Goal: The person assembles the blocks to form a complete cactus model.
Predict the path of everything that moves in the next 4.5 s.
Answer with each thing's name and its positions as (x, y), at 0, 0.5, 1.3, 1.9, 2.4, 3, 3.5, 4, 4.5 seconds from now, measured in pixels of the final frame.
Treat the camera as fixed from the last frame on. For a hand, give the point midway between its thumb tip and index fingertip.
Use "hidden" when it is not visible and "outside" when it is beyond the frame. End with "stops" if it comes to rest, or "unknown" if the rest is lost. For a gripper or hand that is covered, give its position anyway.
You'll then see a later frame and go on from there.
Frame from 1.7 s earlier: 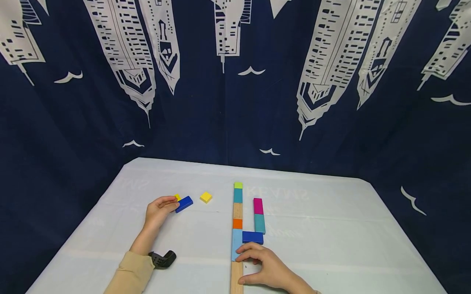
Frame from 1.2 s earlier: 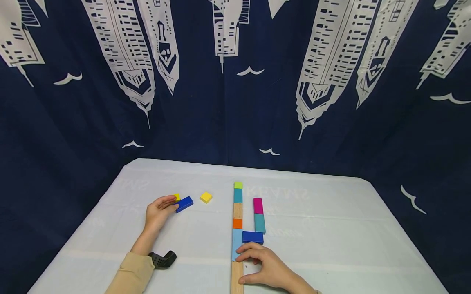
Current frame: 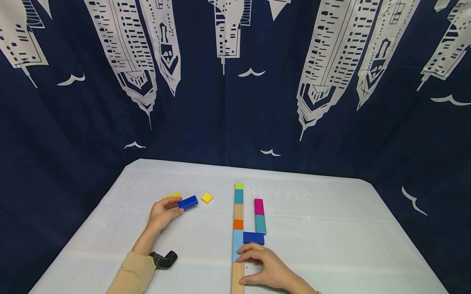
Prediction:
dark blue rectangular block: (188, 203) (206, 201) (219, 209) (220, 210) (223, 210) stops
left hand: (187, 205) (204, 201) (219, 207) (220, 208) (222, 208) (224, 209) (203, 192) (174, 191) (173, 198)

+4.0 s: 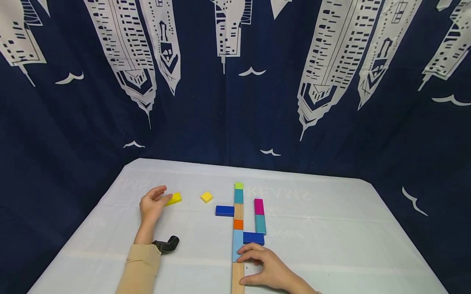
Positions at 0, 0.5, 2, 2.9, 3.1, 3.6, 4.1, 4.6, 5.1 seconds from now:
long yellow block: (174, 198) (173, 198) (211, 185) (218, 195) stops
left hand: (174, 191) (173, 198) (215, 186) (224, 197) stops

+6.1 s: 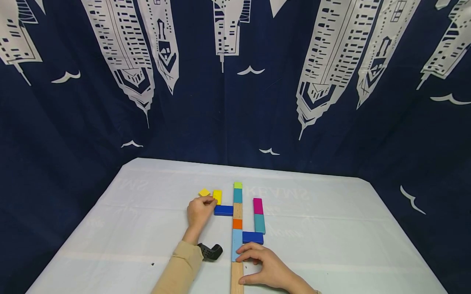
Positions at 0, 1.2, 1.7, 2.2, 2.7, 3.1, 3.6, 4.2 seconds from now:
small yellow square block: (204, 193) (204, 192) (205, 190) (214, 187) (217, 186) (218, 186) (219, 186) hidden
left hand: (220, 200) (209, 191) (207, 191) (208, 183) (218, 183) stops

